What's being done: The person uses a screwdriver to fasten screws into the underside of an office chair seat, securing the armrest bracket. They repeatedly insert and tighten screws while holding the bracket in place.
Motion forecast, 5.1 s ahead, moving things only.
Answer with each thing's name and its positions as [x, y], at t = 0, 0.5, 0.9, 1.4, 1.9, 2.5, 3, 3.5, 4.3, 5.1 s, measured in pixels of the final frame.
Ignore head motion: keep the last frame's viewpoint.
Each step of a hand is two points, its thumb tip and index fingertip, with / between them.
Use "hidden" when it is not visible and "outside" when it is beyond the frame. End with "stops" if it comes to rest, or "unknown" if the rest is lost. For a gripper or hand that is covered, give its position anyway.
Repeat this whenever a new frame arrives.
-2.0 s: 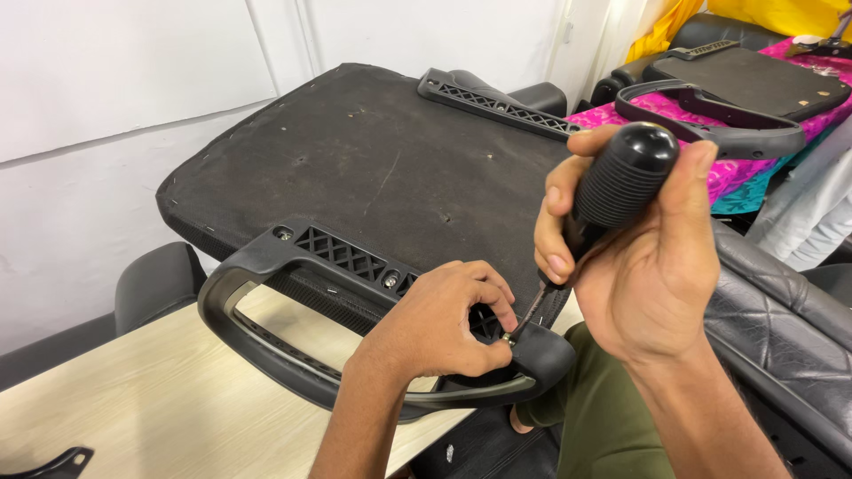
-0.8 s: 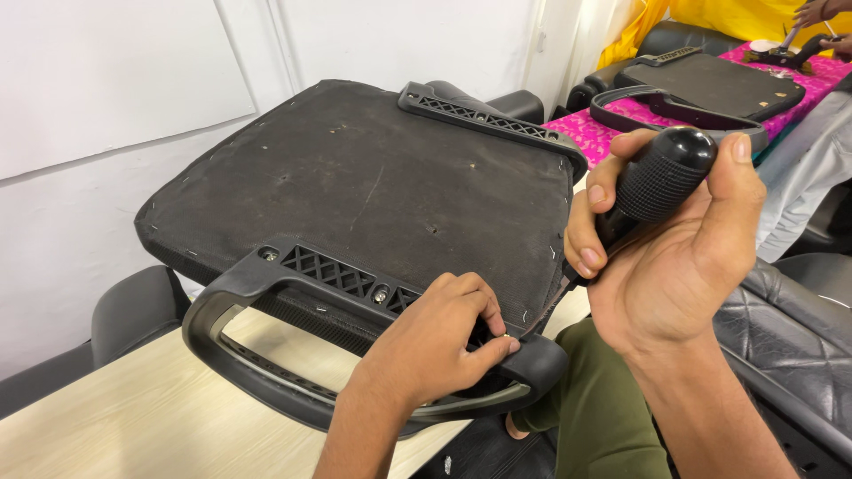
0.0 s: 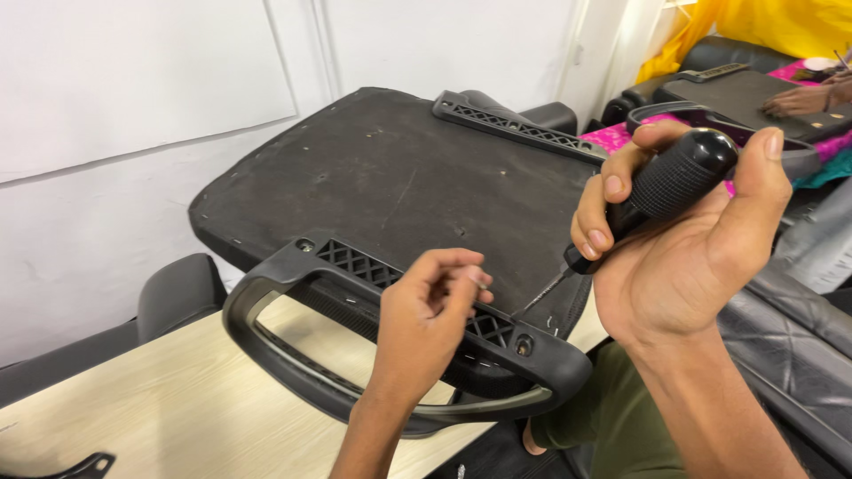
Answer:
black-handled screwdriver: [626, 217] [445, 159] [344, 132] [330, 142] [336, 144] [345, 150] [330, 152] [342, 146] [333, 150] [326, 161]
metal screw: [305, 246] [305, 246] [305, 246] [305, 246] [305, 246] [305, 246] [305, 246] [313, 254] [321, 257] [311, 255]
left hand: [473, 273]/[482, 261] [299, 280]/[337, 281] [306, 256]/[292, 253] [314, 252]/[304, 269] [352, 263]/[329, 263] [368, 260]/[335, 266] [365, 259]/[337, 267] [356, 278]/[319, 290] [354, 272]/[365, 308] [353, 276]/[368, 308]
right hand: [788, 149]/[638, 168] [508, 95]/[444, 84] [374, 63]/[326, 61] [342, 57]/[309, 79] [347, 63]/[319, 86] [362, 68]/[335, 92] [328, 58]/[318, 105] [372, 33]/[321, 99] [345, 45]/[318, 119] [335, 64]/[318, 141]

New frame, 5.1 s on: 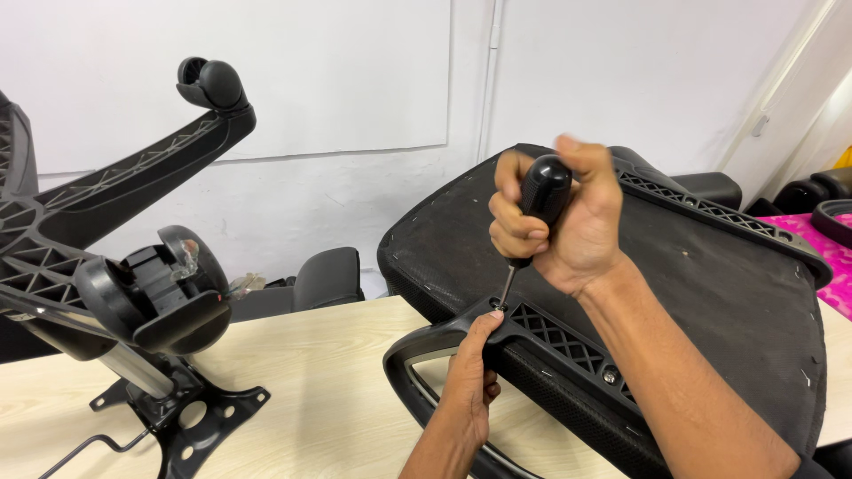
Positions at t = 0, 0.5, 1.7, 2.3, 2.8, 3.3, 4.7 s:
black-handled screwdriver: [532, 224] [538, 216] [537, 212] [530, 219] [535, 215] [531, 214] [553, 217]
right hand: [570, 142]/[527, 204] [585, 123]/[525, 193] [588, 117]/[546, 168] [578, 127]/[526, 182] [590, 129]/[524, 182] [589, 134]/[518, 174] [628, 136]/[553, 152]

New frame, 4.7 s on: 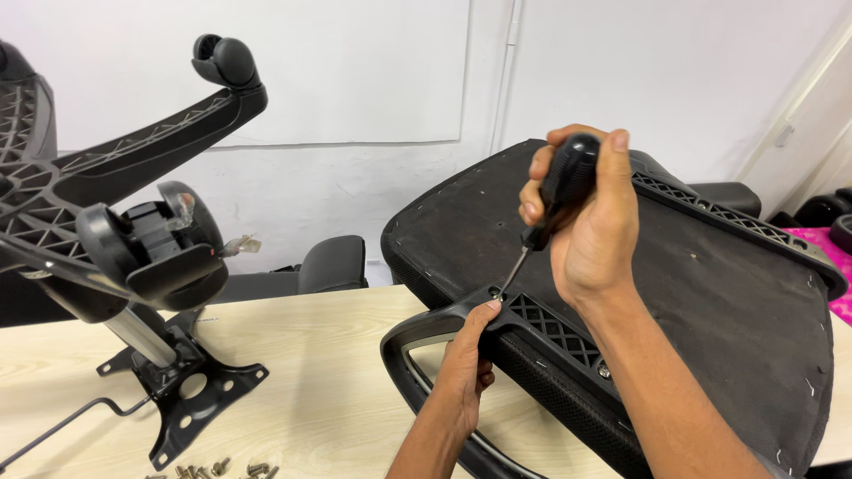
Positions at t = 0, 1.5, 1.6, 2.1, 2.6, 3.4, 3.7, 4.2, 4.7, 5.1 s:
black-handled screwdriver: [550, 210] [547, 215] [543, 213] [540, 212] [535, 212] [536, 216] [534, 213] stops
right hand: [627, 130]/[553, 146] [606, 122]/[539, 162] [594, 126]/[555, 164] [602, 127]/[569, 166] [574, 125]/[544, 163] [598, 126]/[522, 165] [596, 125]/[523, 166] [605, 120]/[522, 158] [611, 118]/[525, 156] [588, 122]/[514, 154]

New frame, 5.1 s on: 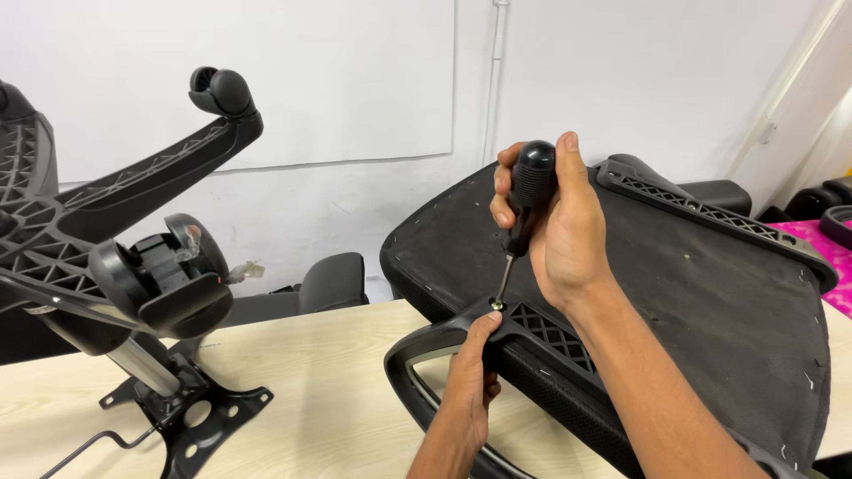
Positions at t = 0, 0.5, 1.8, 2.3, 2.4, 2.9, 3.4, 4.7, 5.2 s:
black-handled screwdriver: [524, 216] [530, 217] [521, 219] [527, 213] [525, 212] [521, 211] [514, 212] [528, 209] [571, 209]
left hand: [493, 314]/[493, 348] [490, 313]/[492, 349] [488, 313]/[493, 348] [488, 316]/[494, 350] [488, 316]/[492, 350] [489, 316]/[492, 350] [489, 316]/[492, 350] [487, 316]/[492, 352] [488, 319]/[480, 367]
right hand: [577, 130]/[506, 164] [600, 128]/[513, 162] [579, 127]/[497, 174] [577, 122]/[529, 155] [572, 124]/[522, 158] [577, 124]/[501, 159] [568, 121]/[493, 171] [579, 127]/[517, 162] [662, 134]/[588, 152]

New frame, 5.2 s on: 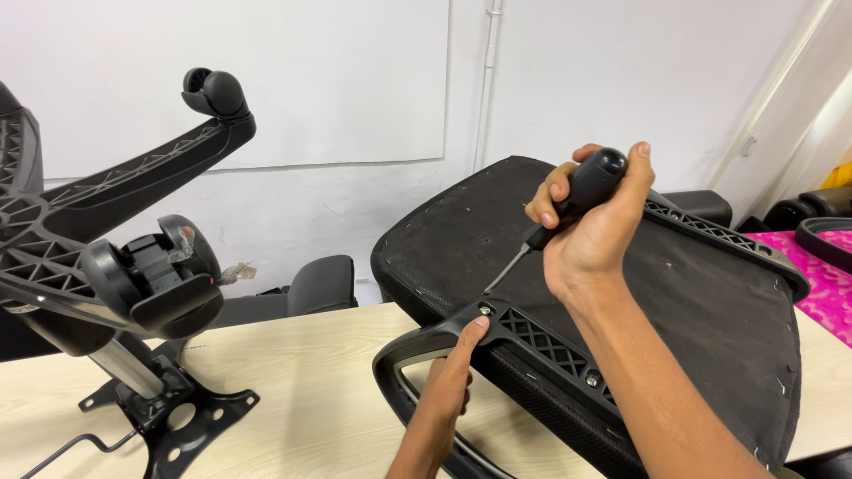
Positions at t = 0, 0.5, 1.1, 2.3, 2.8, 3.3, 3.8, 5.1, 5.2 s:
black-handled screwdriver: [559, 217] [573, 247] [588, 262] [605, 317] [619, 315] [621, 276] [453, 314] [345, 440] [348, 439]
left hand: [478, 324]/[470, 372] [475, 319]/[462, 318] [481, 309]/[475, 308] [485, 306]/[474, 307] [485, 306]/[471, 304] [482, 313]/[464, 321] [419, 317]/[438, 322] [319, 461]/[323, 436] [320, 460]/[323, 437]
right hand: [645, 146]/[575, 162] [681, 170]/[588, 210] [711, 188]/[615, 240] [736, 289]/[644, 317] [743, 288]/[671, 303] [605, 234]/[620, 238] [431, 323]/[436, 311] [338, 462]/[336, 452] [336, 462]/[338, 445]

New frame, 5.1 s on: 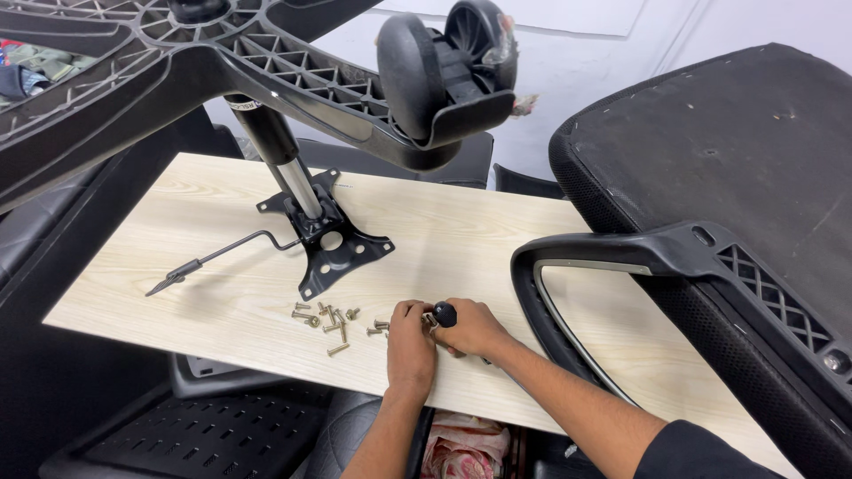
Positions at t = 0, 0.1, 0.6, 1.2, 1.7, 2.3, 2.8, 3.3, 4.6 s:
black-handled screwdriver: [449, 319] [452, 319] [518, 296] outside outside outside outside outside outside
metal screw: [833, 361] [833, 361] [833, 361] [833, 361] [833, 361] [831, 329] [812, 322] [811, 318] [789, 306]
left hand: [423, 328]/[429, 309] [424, 328]/[429, 310] [465, 314]/[463, 290] [718, 294]/[641, 289] [756, 304]/[660, 296] [754, 296]/[666, 299] [750, 301]/[645, 310] [753, 300]/[652, 310] [736, 292]/[659, 303]
right hand: [439, 335]/[437, 326] [438, 334]/[440, 321] [471, 277]/[482, 268] outside outside outside outside outside outside

